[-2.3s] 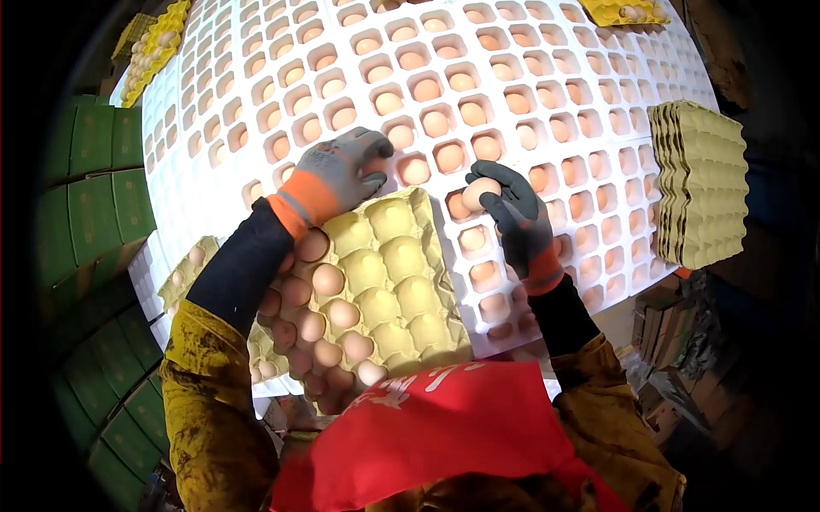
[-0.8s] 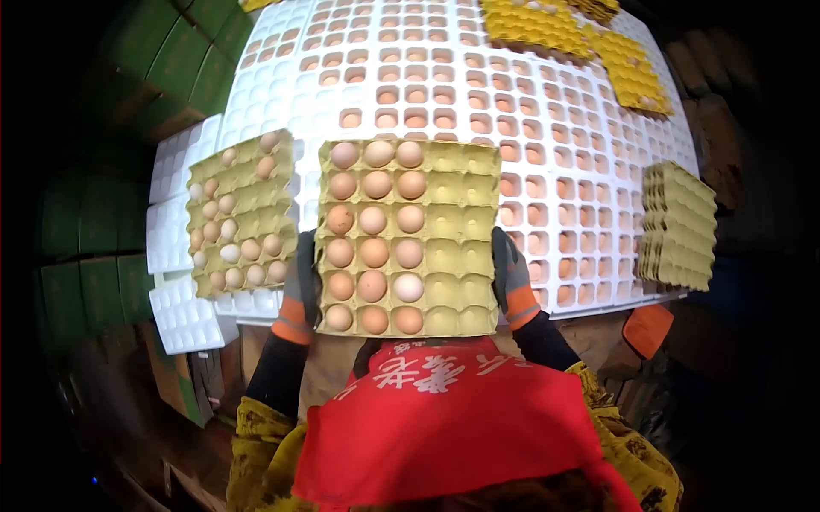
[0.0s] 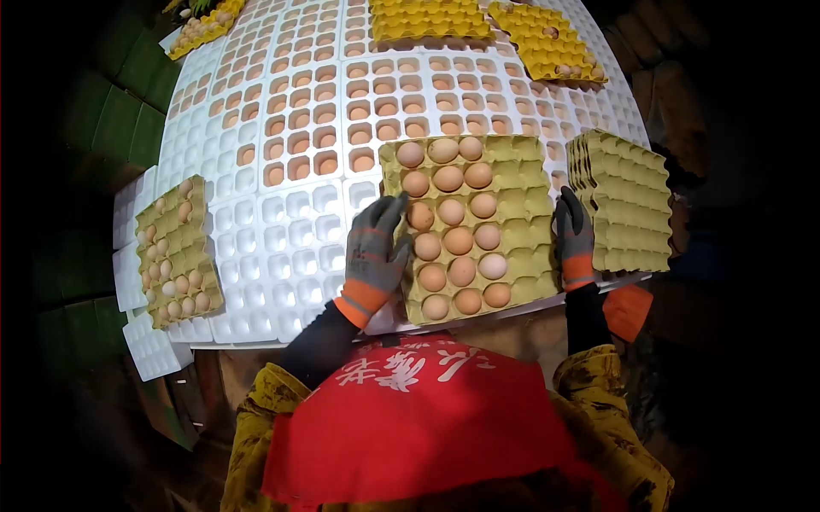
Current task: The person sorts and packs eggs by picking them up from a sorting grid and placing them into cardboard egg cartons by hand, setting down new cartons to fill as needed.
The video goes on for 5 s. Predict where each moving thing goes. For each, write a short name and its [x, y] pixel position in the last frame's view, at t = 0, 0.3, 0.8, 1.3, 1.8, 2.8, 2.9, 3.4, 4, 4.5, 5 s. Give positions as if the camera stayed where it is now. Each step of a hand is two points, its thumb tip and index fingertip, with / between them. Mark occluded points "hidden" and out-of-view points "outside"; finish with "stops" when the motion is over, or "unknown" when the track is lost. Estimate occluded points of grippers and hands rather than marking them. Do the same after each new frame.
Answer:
cream egg: [443, 150] [448, 148] [450, 145] [504, 70] hidden hidden hidden hidden hidden hidden hidden
brown egg: [415, 183] [415, 183] [415, 183] [415, 183] [415, 183] [415, 183] [415, 183] [415, 183] [416, 184] [258, 209] [264, 210]
speckled brown egg: [420, 215] [432, 212] [491, 128] [539, 64] hidden hidden hidden hidden hidden hidden hidden
light brown egg: [450, 211] [451, 211] [451, 211] [451, 211] [451, 211] [451, 211] [451, 211] [451, 211] [450, 211] [307, 218] [293, 205]
brown egg: [432, 276] [431, 277] [431, 277] [431, 277] [431, 277] [434, 276] [434, 277] [397, 257] hidden hidden hidden
brown egg: [463, 271] [461, 271] [461, 271] [461, 271] [461, 271] [456, 273] [458, 274] [507, 238] hidden hidden hidden
left hand: [405, 242]/[404, 202] [425, 223]/[428, 196] [397, 184]/[394, 175] [353, 201]/[349, 193] [350, 215]/[347, 207] [435, 292]/[441, 271] [433, 291]/[440, 271] [411, 259]/[417, 231] [408, 200]/[408, 173] [265, 221]/[252, 202] [239, 206]/[233, 188]
right hand: [558, 207]/[561, 193] [531, 211]/[536, 180] [454, 154]/[454, 132] [507, 80]/[510, 72] [561, 44]/[562, 39] [459, 284]/[459, 262] [461, 282]/[463, 264] [486, 253]/[482, 233] [456, 234]/[450, 202] [306, 226]/[311, 199] [339, 182]/[341, 164]

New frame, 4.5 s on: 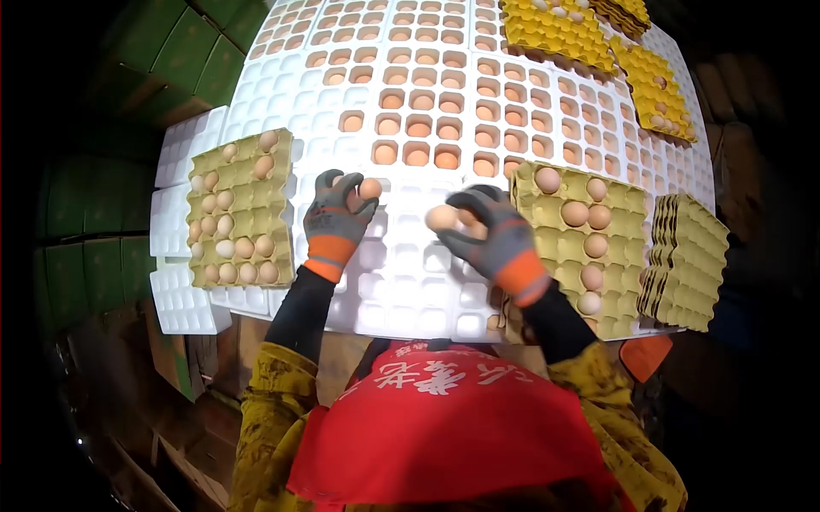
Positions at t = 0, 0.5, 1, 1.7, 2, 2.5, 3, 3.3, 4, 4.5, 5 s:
pinkish egg: [548, 180] [548, 180] [548, 180] [548, 180] [548, 180] [548, 180] [548, 180] [548, 180] [548, 180] [564, 164] hidden
brown egg: [597, 189] [597, 189] [597, 189] [597, 189] [597, 189] [597, 189] [597, 189] [597, 189] [597, 189] [597, 189] [551, 190]
brown egg: [575, 214] [575, 214] [575, 214] [575, 214] [575, 214] [580, 211] [366, 220] [373, 224] hidden hidden hidden
brown egg: [598, 216] [598, 216] [598, 216] [598, 216] [598, 216] [598, 216] [598, 216] [598, 216] [598, 216] [598, 216] [576, 269]
light brown egg: [442, 219] [406, 193] hidden hidden hidden hidden hidden hidden hidden hidden hidden
brown egg: [596, 244] [596, 244] [596, 244] [596, 244] [596, 244] [596, 244] [596, 244] [596, 244] [595, 245] [597, 265] [599, 287]
pinkish egg: [592, 276] [592, 276] [592, 276] [592, 276] [592, 276] [618, 279] [409, 232] [401, 225] hidden hidden hidden
white egg: [589, 303] [589, 303] [589, 303] [589, 303] [632, 299] [635, 294] hidden hidden hidden hidden hidden
brown egg: [561, 331] [561, 331] [561, 331] [561, 331] [577, 337] hidden hidden hidden hidden hidden hidden
brown egg: [585, 329] [585, 329] [602, 326] [626, 321] [639, 316] hidden hidden hidden hidden hidden hidden
left hand: [376, 205]/[363, 180] [341, 178]/[336, 156] [374, 160]/[372, 137] [572, 347]/[580, 318] [573, 337]/[578, 310] [571, 223]/[577, 206] [369, 234]/[356, 210] [342, 225]/[342, 198] [476, 214]/[486, 181] [592, 181]/[591, 160] [544, 199]/[545, 179]
right hand: [449, 232]/[458, 202] [469, 185]/[472, 166] [563, 291]/[569, 264] [615, 325]/[621, 302] [630, 319]/[635, 288] [620, 294]/[624, 274] [413, 252]/[418, 223] [421, 235]/[418, 213] [595, 269]/[601, 238] [610, 236]/[621, 209] [588, 292]/[594, 259]

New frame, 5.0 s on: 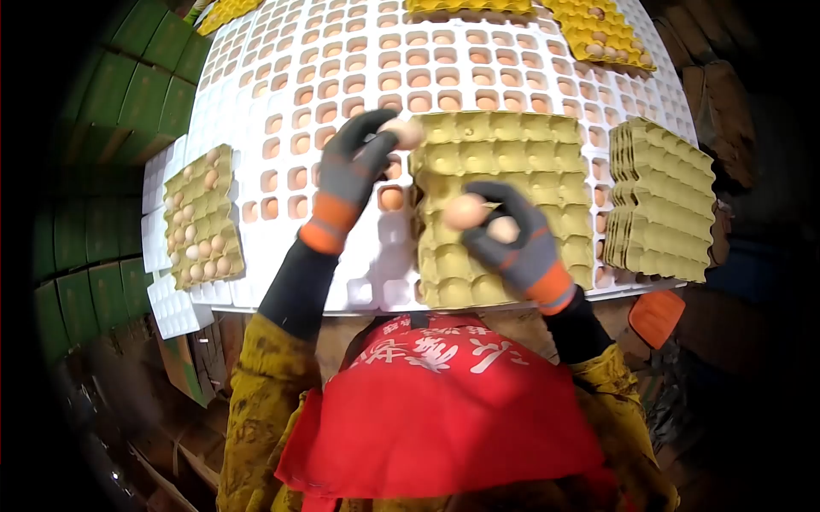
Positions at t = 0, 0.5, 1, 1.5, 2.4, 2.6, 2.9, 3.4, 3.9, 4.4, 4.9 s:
olive cardboard egg tray: [502, 205] [502, 205] [503, 209] [650, 187] hidden hidden hidden hidden hidden hidden hidden
brown egg: [464, 211] [378, 237] hidden hidden hidden hidden hidden hidden hidden hidden hidden
cream egg: hidden hidden hidden hidden [466, 266] [464, 271] [504, 256] [433, 254] [361, 251] [322, 256] [293, 260]
brown egg: hidden hidden hidden hidden [430, 208] [430, 208] [430, 208] [428, 207] [265, 229] [262, 238] [262, 238]
brown egg: hidden hidden hidden hidden [460, 206] [460, 206] [460, 206] [456, 207] [332, 243] [282, 239] [282, 239]
left hand: [390, 141]/[396, 123] [342, 234]/[336, 209] [371, 266]/[366, 240] [523, 260]/[540, 201] [438, 290]/[449, 263] [423, 275]/[423, 252] [424, 261]/[428, 236] [418, 224]/[417, 195] [275, 239]/[259, 217] [257, 237]/[252, 217] [242, 211]/[237, 190]
right hand: [467, 232]/[470, 193] [368, 250]/[351, 232] [569, 244]/[588, 223] [725, 271]/[738, 256] [531, 280]/[528, 254] [470, 282]/[463, 257] [478, 265]/[479, 233] [472, 226]/[468, 193] [340, 259]/[336, 223] [303, 240]/[304, 217] [292, 269]/[283, 241]

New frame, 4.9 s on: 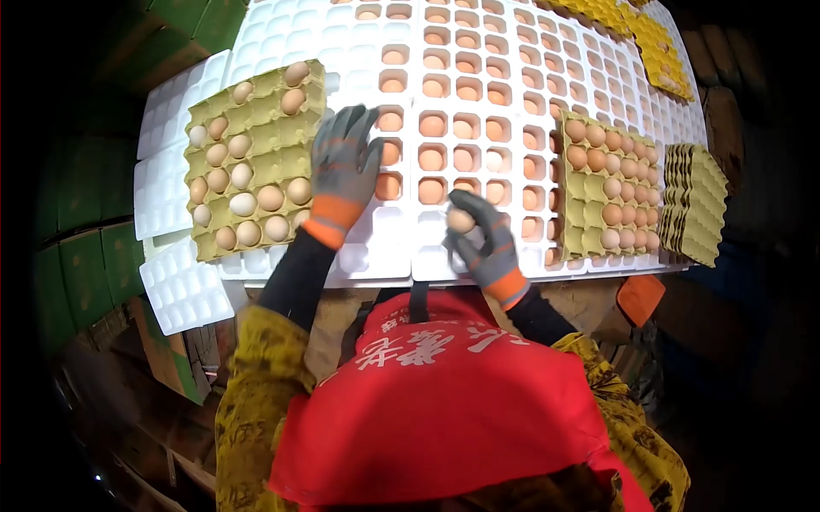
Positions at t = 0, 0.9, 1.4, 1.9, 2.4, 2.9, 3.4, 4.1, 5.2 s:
cream egg: [612, 187] [612, 187] [612, 187] [615, 189] [453, 228] [433, 262] [437, 262] hidden hidden
brown egg: [628, 191] [628, 191] [628, 191] [644, 196] [526, 270] [467, 260] [467, 260] hidden hidden
brown egg: [612, 214] [623, 215] [629, 216] [561, 216] [421, 224] [411, 250] [398, 261] hidden hidden
pale pink egg: [627, 238] [658, 246] [676, 258] hidden hidden hidden hidden hidden hidden
pinkish egg: hidden hidden [678, 234] [634, 238] [572, 244] [491, 252] [497, 261] hidden hidden
pinkish egg: hidden hidden hidden hidden [653, 243] [653, 243] [653, 243] [655, 241] [618, 310]
brown egg: hidden hidden hidden hidden [639, 238] [639, 238] [639, 238] [639, 238] [641, 217]
left hand: [378, 147]/[375, 116] [617, 232]/[627, 211] [631, 227]/[637, 212] [618, 188]/[617, 179] [457, 244]/[448, 211] [431, 275]/[427, 246] [371, 275]/[362, 244] [637, 259]/[651, 233] [641, 230]/[652, 223]
right hand: [454, 229]/[454, 194] [669, 254]/[662, 238] [680, 243]/[677, 220] [651, 207]/[656, 190] [536, 285]/[541, 253] [480, 280]/[478, 254] [527, 262]/[528, 239] [653, 254]/[658, 233] [625, 318]/[620, 307]

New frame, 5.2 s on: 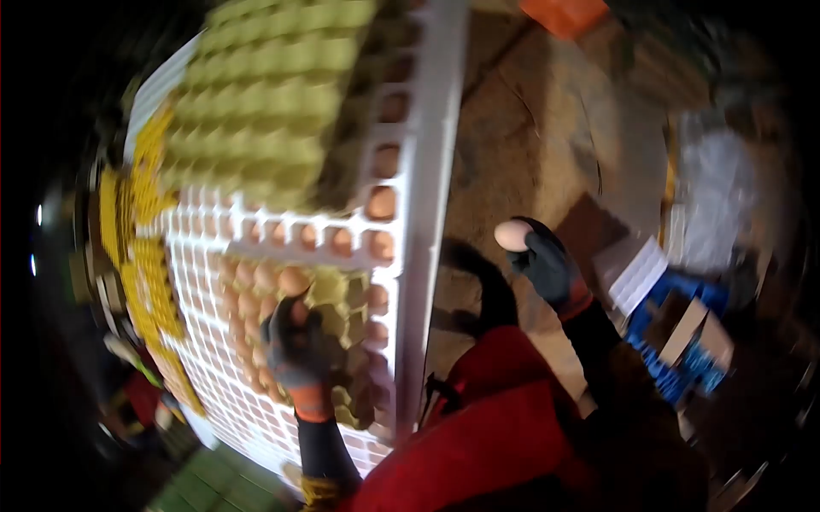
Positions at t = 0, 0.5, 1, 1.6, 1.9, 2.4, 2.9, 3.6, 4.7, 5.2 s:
pinkish egg: [514, 234] [437, 212] [446, 186] hidden hidden hidden hidden hidden hidden hidden
brown egg: [297, 311] hidden hidden hidden [300, 322] [259, 379] [249, 356] [385, 497] [403, 502] [387, 510]
brown egg: hidden hidden hidden hidden hidden [264, 321] [247, 342] [377, 483] [397, 489] [390, 474]
cream egg: hidden hidden hidden hidden hidden [256, 293] [251, 293] hidden [343, 477] hidden
brown egg: hidden hidden hidden hidden hidden hidden hidden [241, 385] [345, 476] hidden
left hand: [311, 319]/[292, 300] [298, 333]/[284, 312] [297, 316]/[281, 302] [299, 315]/[282, 301] [310, 330]/[286, 313] [252, 384]/[240, 363] [239, 364]/[241, 349] [371, 491]/[371, 492] [384, 505]/[383, 505] [374, 511]/outside
right hand: [527, 235]/[511, 222] [446, 218]/[449, 205] [444, 192]/[453, 177] [433, 163]/[434, 143] [485, 243]/[476, 224] [301, 294]/[269, 304] [262, 286]/[228, 281] [253, 397]/[242, 377] [334, 480]/[329, 466] [382, 511]/outside

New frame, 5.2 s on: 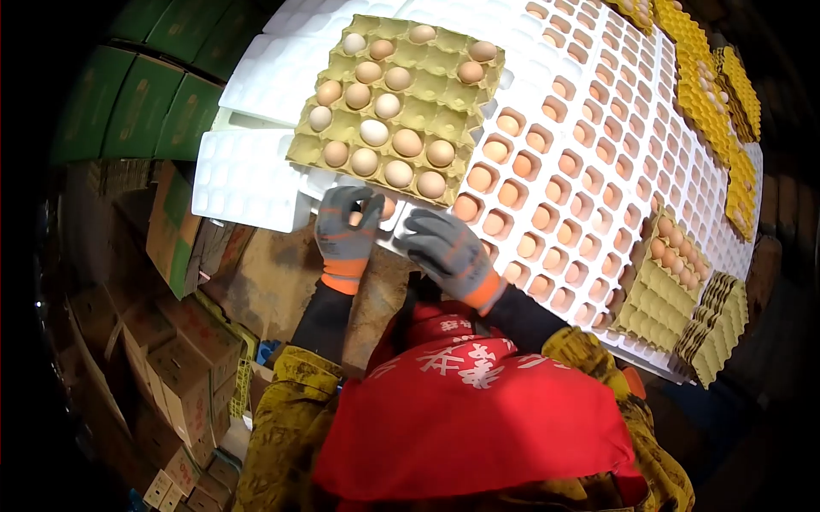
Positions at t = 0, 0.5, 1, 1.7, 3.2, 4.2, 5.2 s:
brown egg: [356, 218] [353, 192] hidden hidden hidden hidden hidden
brown egg: hidden hidden [685, 275] [685, 275] [707, 274] [548, 52] hidden
left hand: [367, 197]/[359, 189] [363, 202]/[356, 190] [387, 217]/[385, 199] [630, 261]/[652, 245] [683, 272]/[688, 256] [531, 42]/[535, 31] [602, 91]/[615, 74]
right hand: [423, 254]/[412, 234] [410, 260]/[397, 239] [474, 293]/[467, 267] [691, 308]/[702, 294] [708, 283]/[710, 271] [571, 53]/[568, 43] [703, 271]/[710, 251]

